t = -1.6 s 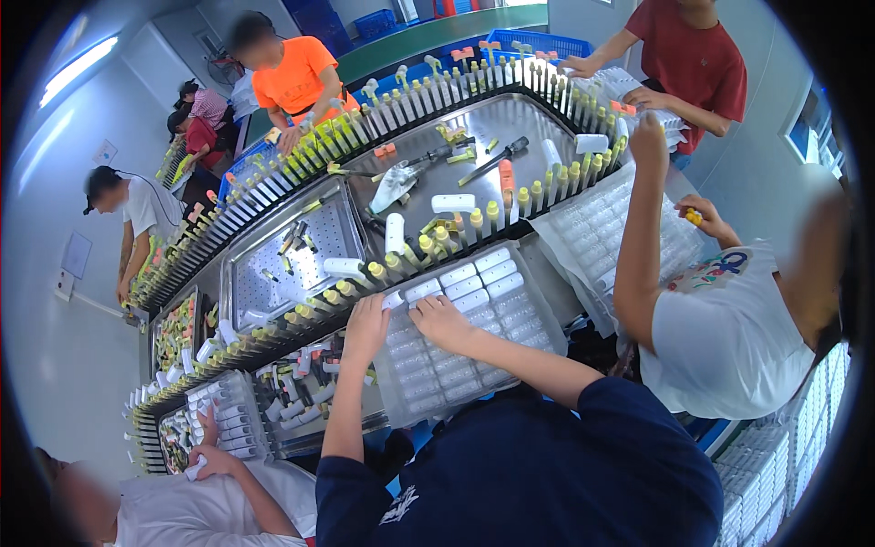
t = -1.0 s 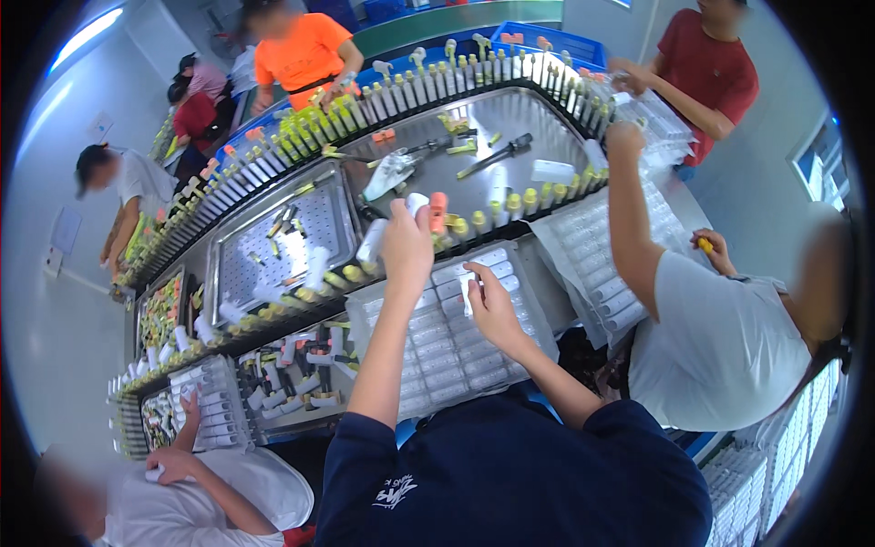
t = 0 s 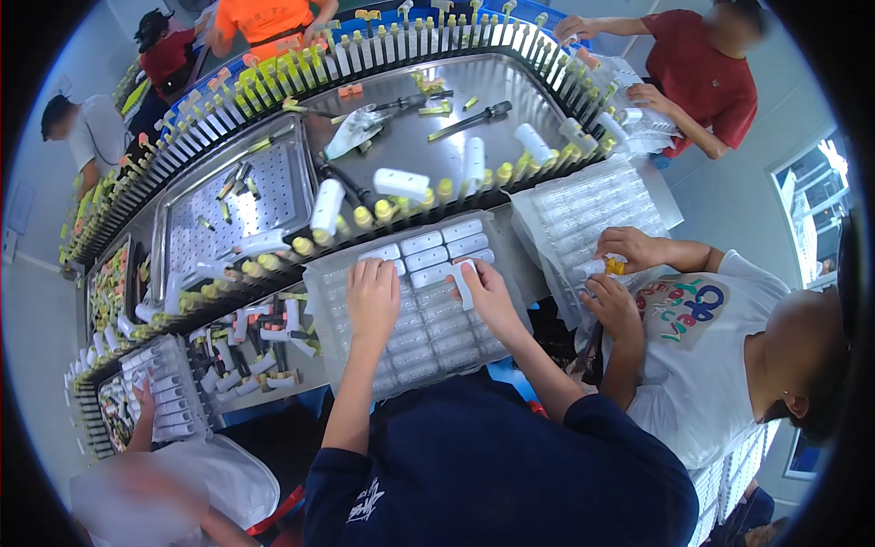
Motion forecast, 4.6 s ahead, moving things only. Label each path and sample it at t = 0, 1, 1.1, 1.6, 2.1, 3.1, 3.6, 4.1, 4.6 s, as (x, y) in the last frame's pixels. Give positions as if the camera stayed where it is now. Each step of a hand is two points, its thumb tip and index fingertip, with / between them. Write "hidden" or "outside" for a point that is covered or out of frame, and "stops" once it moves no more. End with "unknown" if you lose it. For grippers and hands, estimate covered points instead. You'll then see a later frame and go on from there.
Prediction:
white plastic shell: (463, 283) (482, 139) (443, 169) (443, 169) hidden hidden hidden hidden hidden
white plastic shell: (391, 269) (395, 259) (388, 257) (324, 259) (399, 208) (360, 208) (340, 209) stops
white plastic shell: (380, 254) hidden hidden (378, 258) (406, 264) (460, 275) (462, 277) (461, 276) (525, 191)
white plastic shell: (421, 243) (421, 243) (421, 243) (421, 243) (421, 243) hidden hidden (429, 238) (403, 257)
left hand: (392, 274)/(387, 263) (399, 270)/(390, 256) (386, 263)/(378, 250) (317, 247)/(323, 235) (404, 211)/(396, 187) (442, 171)/(425, 152) (427, 254)/(421, 234) (431, 245)/(418, 232) (411, 260)/(399, 246)
right hand: (464, 263)/(455, 264) (461, 137)/(477, 138) (430, 154)/(450, 146) (394, 265)/(390, 246) (358, 265)/(349, 238) (466, 269)/(462, 271) (456, 274)/(458, 270) (456, 273)/(456, 271) (521, 191)/(529, 179)

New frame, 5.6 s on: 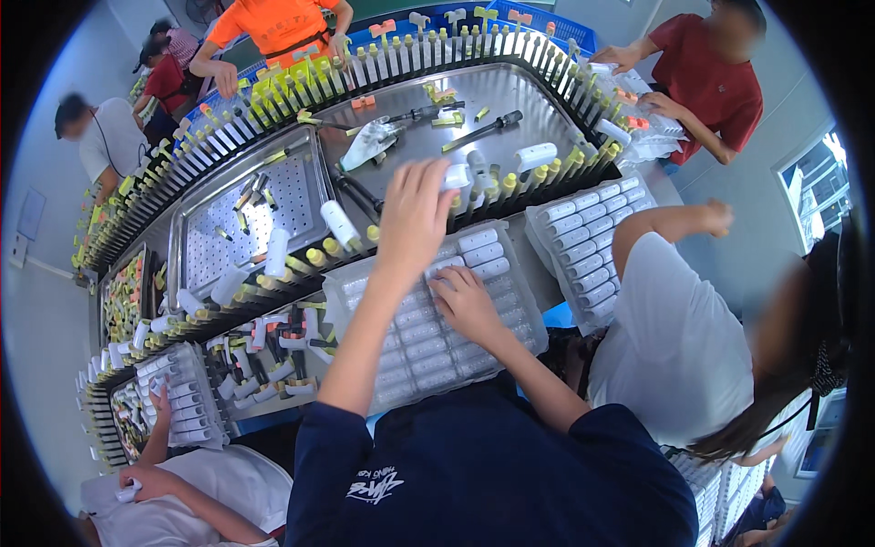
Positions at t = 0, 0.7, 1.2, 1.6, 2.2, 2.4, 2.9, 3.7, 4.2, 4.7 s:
white plastic shell: (455, 176) (380, 210) (321, 241) (248, 278) hidden hidden hidden hidden hidden hidden
white plastic shell: (443, 280) (435, 273) (475, 177) (407, 209) (285, 244) (265, 265) hidden hidden hidden hidden
white plastic shell: (446, 265) (446, 265) (446, 265) (446, 265) (446, 267) (451, 266) (376, 199) hidden hidden hidden
white plastic shell: (489, 269) (489, 269) (489, 269) (489, 269) (489, 269) (489, 269) (485, 262) (536, 205) (459, 159) (463, 176)
left hand: (453, 191)/(445, 163) (377, 219)/(382, 196) (331, 245)/(315, 224) (339, 320)/(328, 308) (448, 285)/(446, 270) (449, 277)/(447, 265) (377, 208)/(363, 195) (335, 286)/(316, 269) (448, 274)/(450, 259) (484, 241)/(475, 228)
right hand: (439, 301)/(433, 284) (444, 288)/(437, 275) (479, 179)/(480, 158) (396, 189)/(403, 187) (294, 307)/(277, 268) (406, 311)/(398, 292) (481, 283)/(472, 270) (532, 207)/(541, 191) (443, 186)/(448, 159) (484, 275)/(488, 254)

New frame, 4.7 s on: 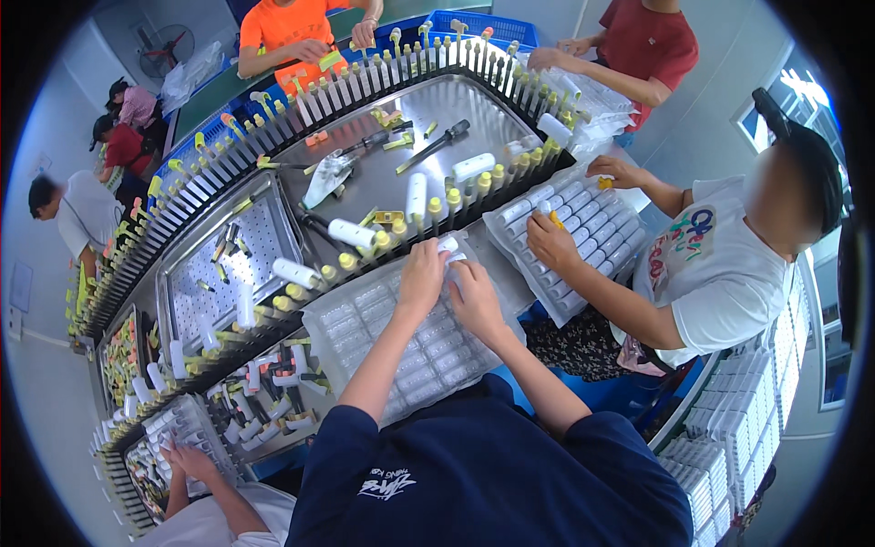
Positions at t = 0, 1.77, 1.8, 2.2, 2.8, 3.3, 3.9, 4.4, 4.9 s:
clear plastic tray: (410, 332) (410, 332) (410, 332) (415, 328) (409, 332) (408, 333) (555, 372) (697, 541) hidden
white plastic shell: (457, 258) (457, 294) (459, 294) (501, 225) (503, 134) hidden hidden hidden hidden
left hand: (446, 254)/(436, 243) (371, 315)/(363, 308) (371, 320)/(364, 312) (365, 326)/(357, 313) (329, 352)/(314, 341) (323, 358)/(327, 367) (365, 393)/(365, 369) (414, 374)/(421, 363) (407, 412)/(404, 400)
right hand: (451, 287)/(452, 267) (451, 282)/(450, 281) (453, 283)/(452, 282) (510, 203)/(501, 207) (488, 138)/(503, 130) (485, 282)/(490, 277) (672, 409)/(677, 398) outside (492, 386)/(485, 372)

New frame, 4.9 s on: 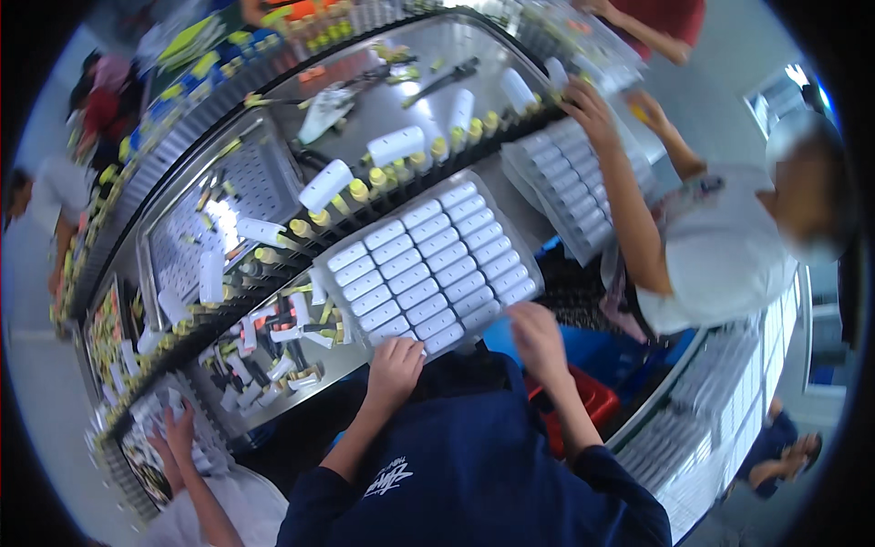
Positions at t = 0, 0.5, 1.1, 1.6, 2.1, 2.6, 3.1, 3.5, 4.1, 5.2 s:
white plastic shell: hidden (398, 346) (417, 276) (456, 107) (418, 123) (348, 160) (274, 221) hidden hidden hidden
white plastic shell: hidden (441, 338) (467, 306) (490, 276) (521, 272) (496, 251) (499, 257) (520, 135) hidden hidden
white plastic shell: hidden hidden hidden hidden hidden hidden hidden (434, 320) (411, 312) (441, 106)
left hand: (424, 359)/(421, 346) (418, 368)/(415, 347) (440, 277)/(422, 247) (477, 99)/(458, 105) (434, 123)/(415, 114) (367, 166)/(347, 139) (430, 337)/(426, 322) (430, 334)/(424, 321) (401, 321)/(396, 304) (422, 131)/(452, 110)
right hand: (515, 327)/(510, 311) (469, 337)/(456, 323) (442, 347)/(426, 334) (484, 284)/(480, 263) (522, 269)/(515, 256) (489, 252)/(478, 246) (491, 253)/(483, 251) (509, 135)/(518, 120) (387, 170)/(378, 128) (474, 323)/(460, 311)

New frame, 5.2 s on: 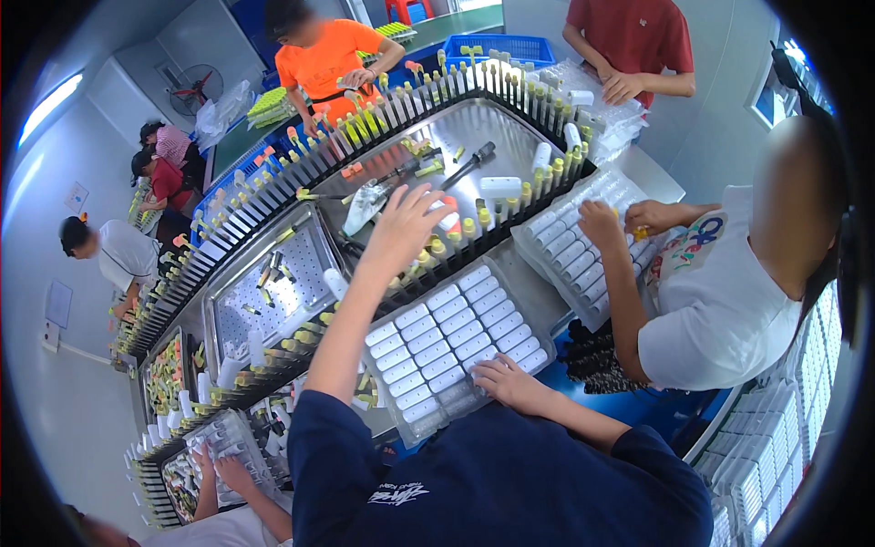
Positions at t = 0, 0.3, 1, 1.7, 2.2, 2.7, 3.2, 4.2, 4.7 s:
white plastic shell: (440, 205) (430, 243) (337, 287) hidden hidden hidden hidden hidden hidden
white plastic shell: (481, 361) (484, 374) (499, 332) (515, 326) (521, 319) (514, 315) (552, 328) (548, 335) (556, 338)
white plastic shell: (420, 409) (420, 409) (420, 409) (424, 404) (417, 402) (449, 304) (442, 196) hidden hidden
white plastic shell: hidden hidden hidden hidden hidden hidden (488, 371) (486, 352) (485, 351)
left hand: (428, 228)/(449, 207) (421, 257)/(429, 232) (350, 299)/(324, 284) (429, 415)/(422, 403) (420, 414)/(409, 402) (458, 305)/(452, 292) (455, 195)/(439, 200) (509, 367)/(506, 360) (498, 367)/(499, 352)
right hand: (492, 394)/(479, 383) (491, 396)/(477, 386) (504, 344)/(497, 321) (510, 328)/(508, 314) (511, 312)/(509, 306) (514, 292)/(504, 294) (554, 304)/(546, 306) (542, 320)/(540, 318) (551, 322)/(548, 320)

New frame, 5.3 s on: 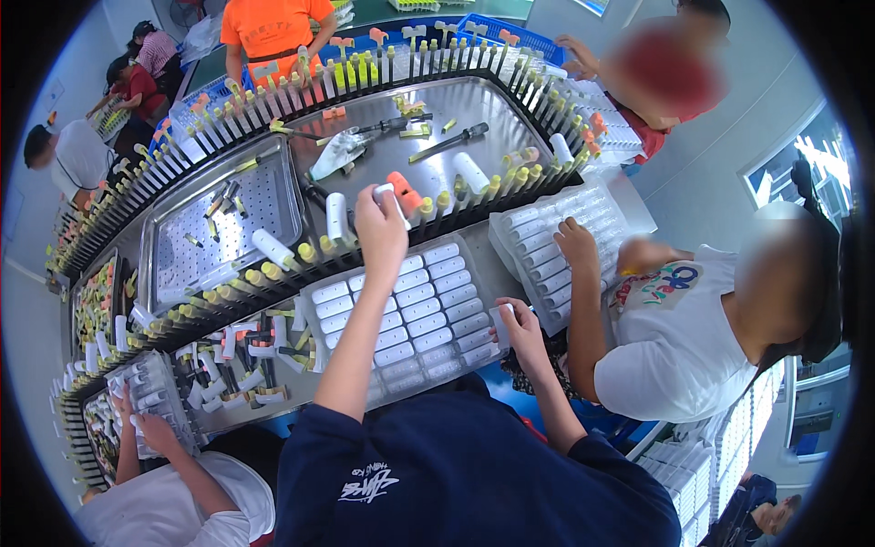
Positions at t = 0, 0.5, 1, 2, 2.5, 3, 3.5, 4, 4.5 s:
white plastic shell: (502, 325) (477, 187) hidden hidden hidden hidden hidden hidden hidden
white plastic shell: hidden hidden hidden (385, 339) (305, 378) (346, 227) hidden hidden hidden
white plastic shell: hidden hidden hidden (469, 281) (310, 210) (255, 257) hidden hidden hidden
white plastic shell: hidden hidden hidden hidden hidden (388, 338) (426, 330) (433, 317) (466, 324)
left hand: (386, 191)/(378, 188) (346, 212)/(337, 203) (332, 273)/(321, 254) (385, 344)/(379, 328) (301, 372)/(302, 358) (345, 240)/(342, 211) (341, 245)/(327, 215) (330, 325)/(312, 305) (368, 371)/(365, 353)
right hand: (502, 306)/(495, 302) (481, 200)/(480, 178) (379, 233)/(361, 197) (451, 291)/(459, 278) (307, 229)/(309, 201) (397, 346)/(391, 334) (429, 347)/(420, 338) (438, 325)/(437, 309) (464, 310)/(457, 310)

